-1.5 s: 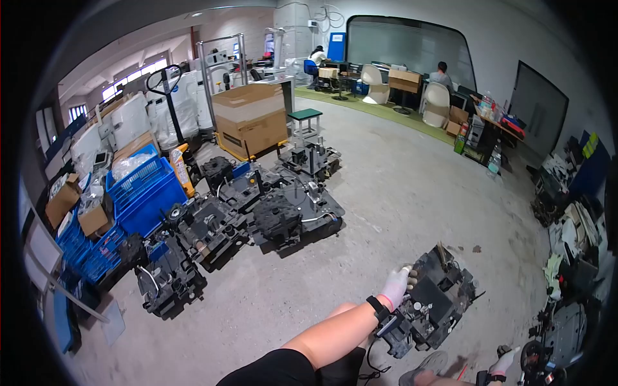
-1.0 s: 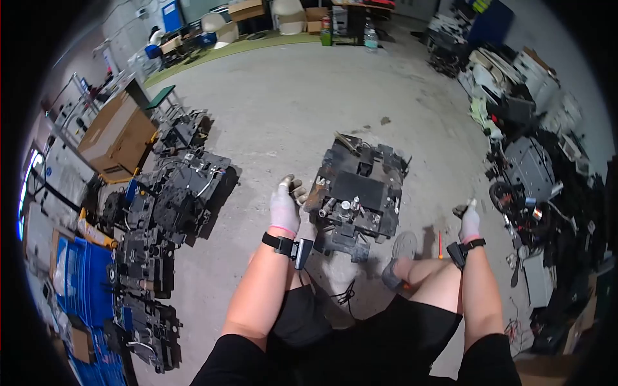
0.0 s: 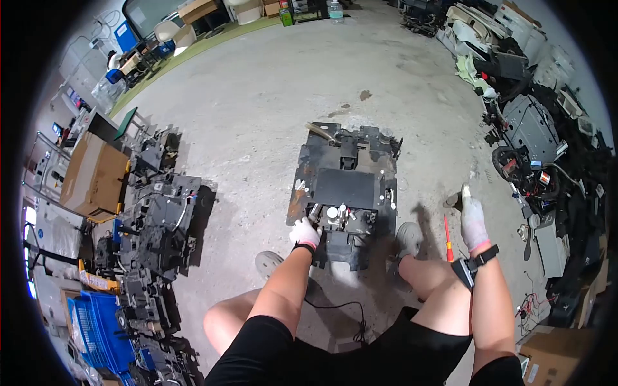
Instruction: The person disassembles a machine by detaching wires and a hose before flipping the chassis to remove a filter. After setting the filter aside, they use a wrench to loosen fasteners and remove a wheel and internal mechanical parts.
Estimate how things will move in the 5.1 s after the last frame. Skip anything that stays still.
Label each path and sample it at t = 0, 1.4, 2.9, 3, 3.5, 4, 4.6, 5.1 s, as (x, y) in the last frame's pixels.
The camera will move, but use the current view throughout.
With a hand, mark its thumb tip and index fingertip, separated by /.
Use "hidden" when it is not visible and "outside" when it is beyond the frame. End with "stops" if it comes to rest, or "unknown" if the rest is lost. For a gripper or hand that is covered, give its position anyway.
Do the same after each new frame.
dark gray metal machine chassis: (345, 191) (345, 191) (345, 191) (345, 191) (341, 189) (333, 189) (315, 198) (314, 213)
brownish flexible hose: (321, 132) (321, 132) (321, 132) (321, 132) (321, 132) (321, 132) (321, 132) (268, 211)
left hand: (321, 229)/(305, 223) (316, 219)/(310, 230) (324, 219)/(313, 227) (320, 224)/(312, 228) (325, 216)/(317, 219) (325, 218)/(325, 227) (249, 205)/(238, 195) (257, 213)/(257, 211)
right hand: (463, 188)/(451, 203) (408, 209)/(414, 215) (324, 213)/(331, 212) (325, 213)/(331, 212) (327, 212)/(332, 212) (331, 214)/(334, 211) (335, 220)/(336, 216) (349, 235)/(346, 226)

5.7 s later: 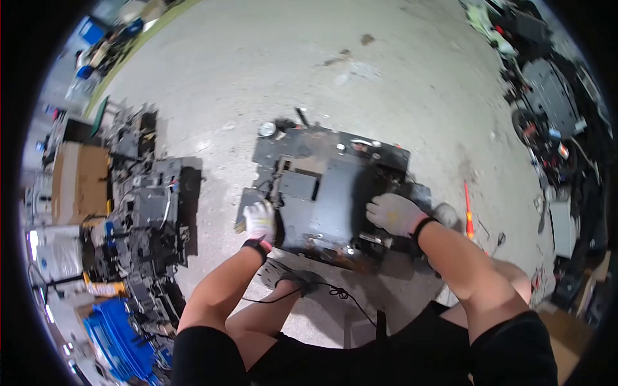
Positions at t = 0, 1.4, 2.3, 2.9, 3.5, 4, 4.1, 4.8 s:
dark gray metal machine chassis: (333, 196) (340, 212) (338, 211) (327, 214) (327, 214) (327, 214) (327, 214) (336, 208)
brownish flexible hose: (253, 218) (266, 236) (269, 239) (256, 247) (259, 253) (259, 251) (259, 248) (262, 244)
left hand: (269, 215)/(265, 201) (265, 237)/(263, 237) (268, 249)/(261, 246) (255, 253)/(253, 251) (253, 266)/(251, 259) (253, 264)/(258, 246) (251, 263)/(266, 237) (266, 250)/(254, 236)
right hand: (380, 221)/(377, 218) (383, 253)/(376, 245) (388, 247)/(395, 238) (379, 244)/(384, 238) (371, 241)/(378, 240) (367, 245)/(379, 240) (366, 245)/(379, 241) (371, 241)/(382, 236)

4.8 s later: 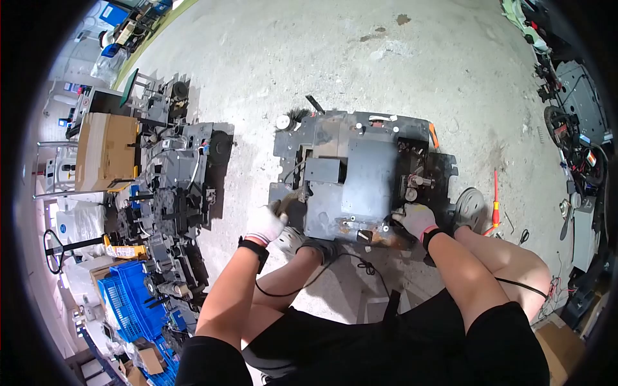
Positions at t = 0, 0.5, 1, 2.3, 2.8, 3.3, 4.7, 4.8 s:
dark gray metal machine chassis: (362, 178) (366, 177) (373, 175) (375, 183) stops
brownish flexible hose: (284, 203) (294, 193) (296, 182) (305, 201) (306, 207) (300, 195) stops
left hand: (288, 211)/(278, 198) (298, 207)/(304, 182) (299, 188)/(296, 189) (304, 208)/(289, 204) (311, 214)/(300, 210) (305, 199)/(300, 196) (302, 209)/(307, 202) (304, 208)/(309, 200)
right hand: (394, 215)/(406, 212) (394, 216)/(405, 207) (402, 215)/(411, 212) (416, 222)/(417, 215) (419, 225)/(422, 215) (410, 221)/(419, 215) stops

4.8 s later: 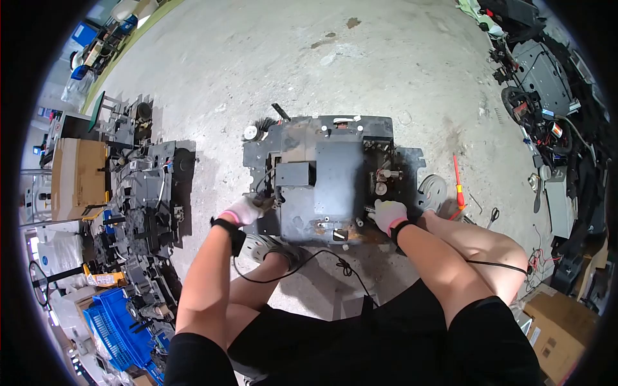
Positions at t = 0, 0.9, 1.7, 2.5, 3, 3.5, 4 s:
dark gray metal machine chassis: (333, 179) (332, 179) (332, 183) (328, 189) (327, 193) (324, 190) (329, 185)
brownish flexible hose: (262, 203) (268, 214) (266, 217) (261, 225) (266, 224) (259, 227) (263, 215)
left hand: (264, 212)/(269, 205) (270, 221)/(263, 220) (269, 221)/(266, 216) (261, 234)/(260, 221) (266, 220)/(261, 223) (262, 232)/(257, 234) (266, 218)/(257, 218)
right hand: (371, 215)/(381, 208) (374, 209)/(379, 203) (377, 217)/(382, 210) (376, 223)/(380, 213) (380, 248)/(384, 224) (378, 224)/(377, 218) (379, 220)/(380, 214)

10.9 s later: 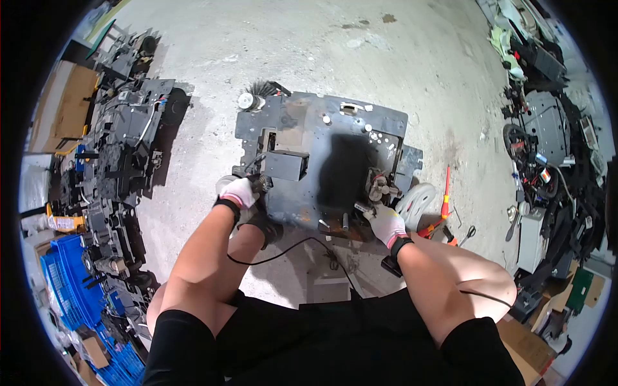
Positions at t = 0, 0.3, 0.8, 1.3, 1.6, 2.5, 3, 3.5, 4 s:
brownish flexible hose: (254, 186) (256, 188) (252, 185) (250, 182) (249, 184) (252, 183) (256, 187) (253, 188) (265, 213)
left hand: (256, 195)/(251, 191) (259, 198)/(252, 193) (254, 191)/(253, 188) (248, 192)/(243, 188) (247, 193)/(244, 189) (250, 193)/(244, 189) (252, 197)/(247, 194) (254, 190)/(247, 186) (265, 158)/(261, 156)
right hand: (367, 214)/(376, 211) (368, 214)/(378, 208) (368, 216)/(375, 207) (363, 212)/(368, 207) (363, 212)/(369, 205) (373, 210)/(382, 208) (375, 210)/(384, 205) (396, 206)/(402, 196) (387, 206)/(391, 201)

